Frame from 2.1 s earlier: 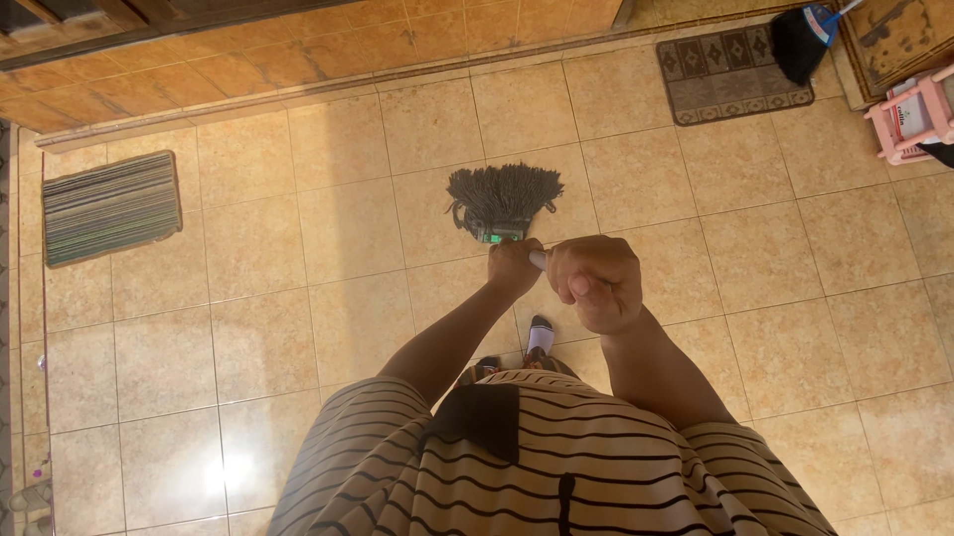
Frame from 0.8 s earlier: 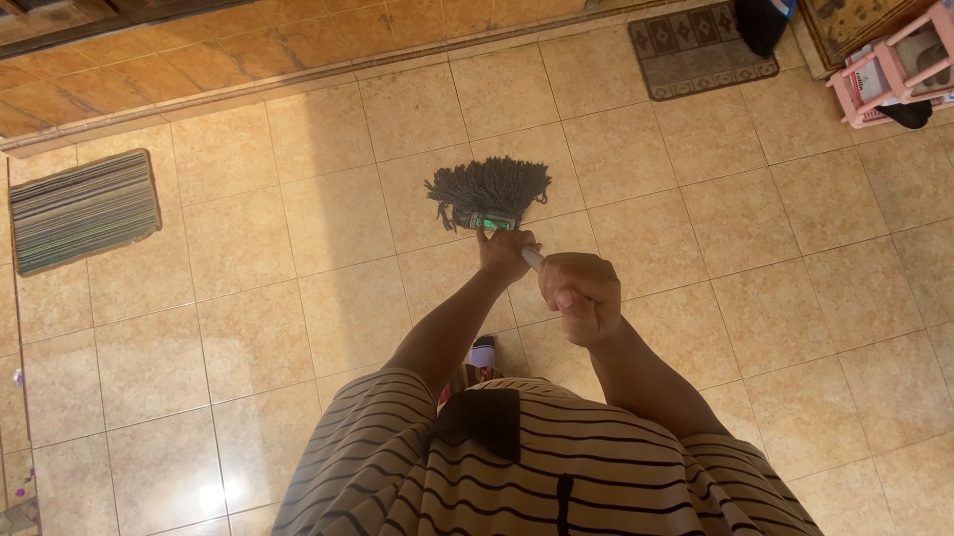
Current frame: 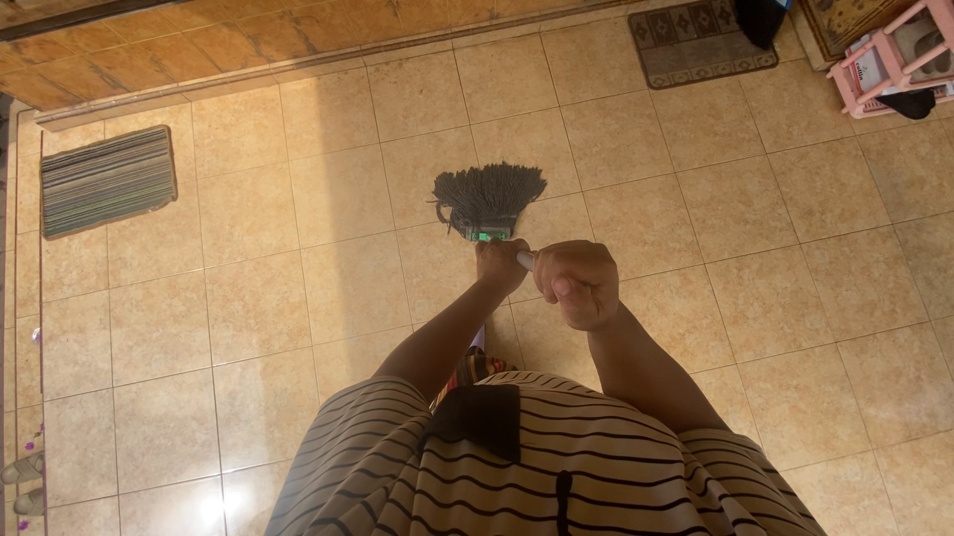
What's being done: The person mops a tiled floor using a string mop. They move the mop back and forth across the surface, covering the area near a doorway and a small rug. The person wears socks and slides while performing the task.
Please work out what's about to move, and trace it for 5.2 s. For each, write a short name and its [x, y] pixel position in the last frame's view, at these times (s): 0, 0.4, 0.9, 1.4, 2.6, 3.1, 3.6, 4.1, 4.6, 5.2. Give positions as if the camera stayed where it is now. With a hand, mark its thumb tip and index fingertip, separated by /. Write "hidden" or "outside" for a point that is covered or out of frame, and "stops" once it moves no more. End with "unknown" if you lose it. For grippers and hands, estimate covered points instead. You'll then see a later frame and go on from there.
gray string mop: [489, 220] [482, 192] [457, 178] [439, 270] [401, 303] [405, 197] [378, 238] [371, 261] [395, 234] [428, 263]
left hand: [534, 252]/[525, 260] [511, 248]/[501, 249] [507, 241]/[500, 239] [520, 288]/[505, 297] [508, 305]/[487, 316] [465, 264]/[456, 262] [462, 308]/[447, 303] [460, 327]/[451, 328] [473, 328]/[464, 321] [493, 338]/[485, 341]
right hand: [557, 279]/[561, 298] [494, 322]/[507, 328] [491, 318]/[504, 327] [514, 334]/[518, 354] [519, 316]/[506, 341] [397, 343]/[419, 353] [352, 394]/[376, 401] [276, 512]/[324, 507] [343, 446]/[366, 461] [353, 475]/[393, 473]

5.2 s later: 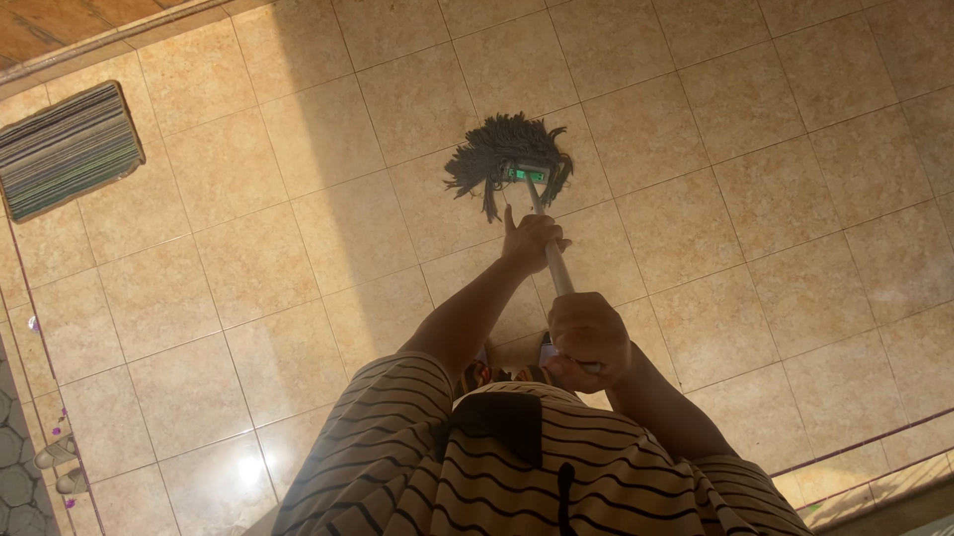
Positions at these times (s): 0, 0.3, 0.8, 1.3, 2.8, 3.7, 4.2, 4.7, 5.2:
gray string mop: [525, 173] [532, 136] [535, 205] [559, 138] [481, 242] [424, 289] [406, 201] [427, 291] [396, 208]
left hand: [569, 243]/[558, 247] [557, 228]/[551, 223] [588, 250]/[575, 255] [581, 227]/[572, 222] [538, 276]/[526, 282] [505, 290]/[495, 292] [465, 260]/[457, 256] [489, 293]/[483, 295] [452, 268]/[443, 260]
right hand: [546, 362]/[576, 357] [542, 333]/[568, 337] [619, 362]/[642, 361] [589, 351]/[621, 348] [575, 456]/[605, 438] [562, 465]/[585, 451] [468, 437]/[494, 423] [537, 515]/[554, 475] [471, 447]/[509, 435]

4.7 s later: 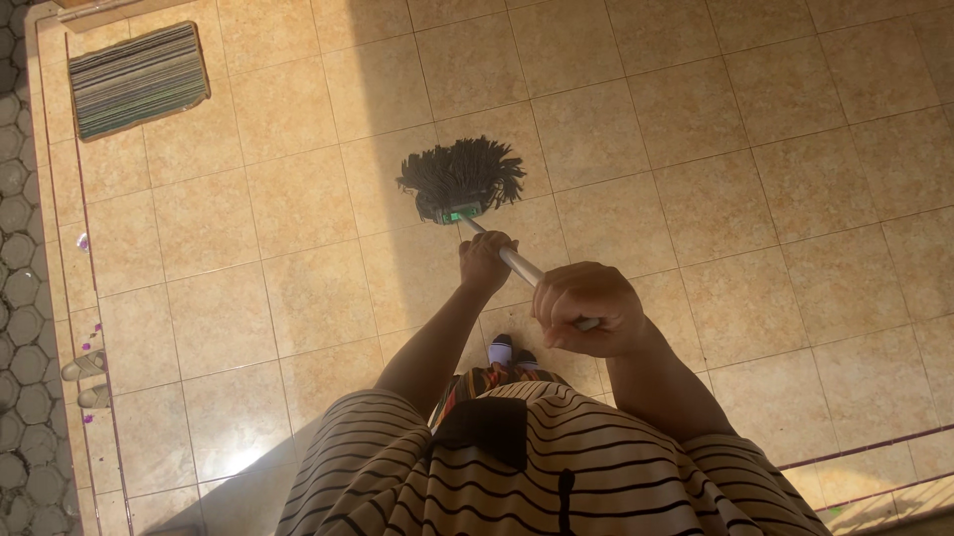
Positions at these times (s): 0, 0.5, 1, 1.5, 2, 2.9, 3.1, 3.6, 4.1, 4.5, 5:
gray string mop: [462, 204] [442, 138] [464, 225] [457, 184] [438, 235] [397, 183] [399, 221] [379, 152] [381, 242] [395, 202] [377, 270]
left hand: [516, 245]/[509, 249] [483, 227]/[475, 219] [521, 254]/[504, 260] [508, 237]/[501, 237] [511, 240]/[507, 242] [475, 229]/[464, 227] [492, 246]/[473, 252] [450, 209]/[443, 209] [460, 261]/[457, 258] [461, 244]/[457, 240] [459, 275]/[458, 274]
right hand: [546, 353]/[565, 333] [486, 341]/[523, 337] [551, 331]/[570, 338] [521, 350]/[536, 355] [556, 316]/[566, 324] [450, 327]/[472, 336] [472, 333]/[488, 347] [402, 328]/[428, 329] [411, 373]/[423, 365] [419, 382]/[451, 380] [441, 399]/[473, 402]

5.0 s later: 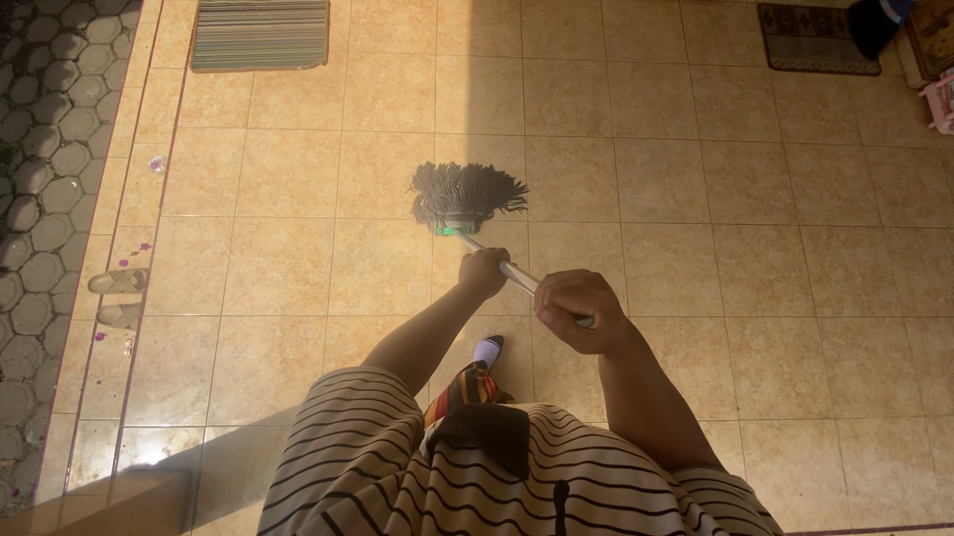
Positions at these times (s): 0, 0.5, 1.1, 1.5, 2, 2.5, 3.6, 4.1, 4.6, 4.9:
gray string mop: [458, 219] [469, 199] [436, 257] [432, 225] [385, 266] [370, 264] [357, 270] [349, 269] [321, 292] [311, 286]
left hand: [508, 265]/[506, 264] [507, 260]/[503, 261] [509, 283]/[503, 283] [494, 278]/[489, 278] [459, 296]/[460, 293] [447, 296]/[451, 292] [432, 303]/[434, 302] [424, 295]/[422, 294] [394, 303]/[395, 301] [380, 305]/[381, 305]
right hand: [538, 309]/[565, 322] [496, 352]/[531, 356] [529, 355]/[548, 374] [471, 375]/[493, 387] [400, 389]/[428, 397] [379, 398]/[406, 412] [370, 413]/[403, 420] [365, 406]/[392, 411] [284, 406]/[284, 399] [271, 392]/[296, 401]

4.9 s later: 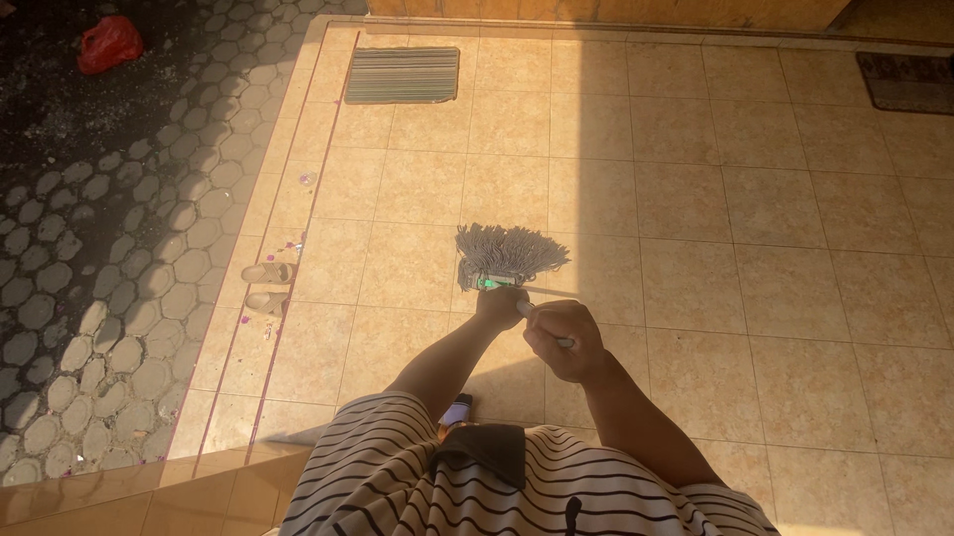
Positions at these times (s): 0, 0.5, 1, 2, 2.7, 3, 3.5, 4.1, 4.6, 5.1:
gray string mop: [499, 272] [491, 238] [473, 267] [463, 259] [462, 238] [448, 274] [428, 275] [422, 273] [403, 249] [376, 255]
left hand: [525, 311]/[522, 312] [526, 298]/[523, 293] [519, 308]/[519, 309] [523, 314]/[511, 316] [507, 312]/[497, 313] [499, 330]/[489, 333] [484, 318]/[488, 303] [495, 306]/[488, 310] [465, 303]/[456, 308] [461, 300]/[453, 304]
right hand: [528, 337]/[550, 348] [510, 352]/[536, 354] [521, 326]/[540, 337] [524, 354]/[551, 362] [504, 371]/[531, 358] [507, 383]/[530, 368] [464, 380]/[482, 373] [485, 317]/[498, 333] [404, 358]/[418, 360] [425, 321]/[434, 337]

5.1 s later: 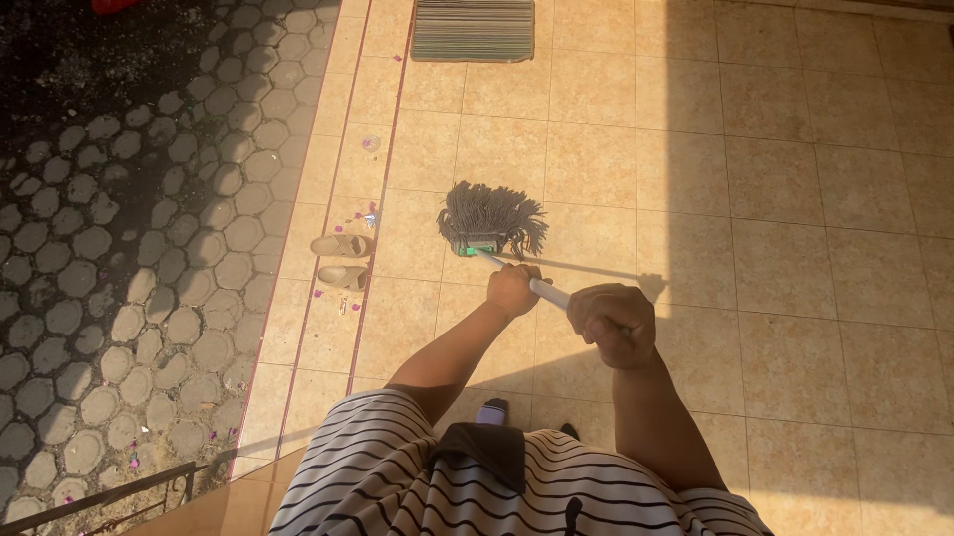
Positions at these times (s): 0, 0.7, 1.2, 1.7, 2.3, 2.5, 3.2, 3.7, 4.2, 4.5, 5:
gray string mop: [483, 240] [474, 241] [475, 241] [477, 240] [480, 242] [481, 245] [483, 244] [484, 246] [488, 255] [489, 281] [500, 272]
left hand: [548, 283]/[536, 287] [526, 280]/[513, 286] [524, 270]/[526, 265] [534, 257]/[536, 249] [528, 269]/[526, 254] [522, 270]/[518, 268] [522, 276]/[513, 271] [520, 261]/[518, 258] [535, 281]/[521, 288] [531, 296]/[528, 295] [539, 299]/[526, 306]
right hand: [591, 321]/[600, 338] [519, 329]/[533, 336] [510, 291]/[527, 303] [525, 270]/[530, 257] [521, 274]/[536, 284] [511, 292]/[530, 295] [498, 297]/[521, 306] [503, 265]/[515, 275] [512, 315]/[521, 317] [516, 308]/[528, 320] [518, 348]/[535, 352]

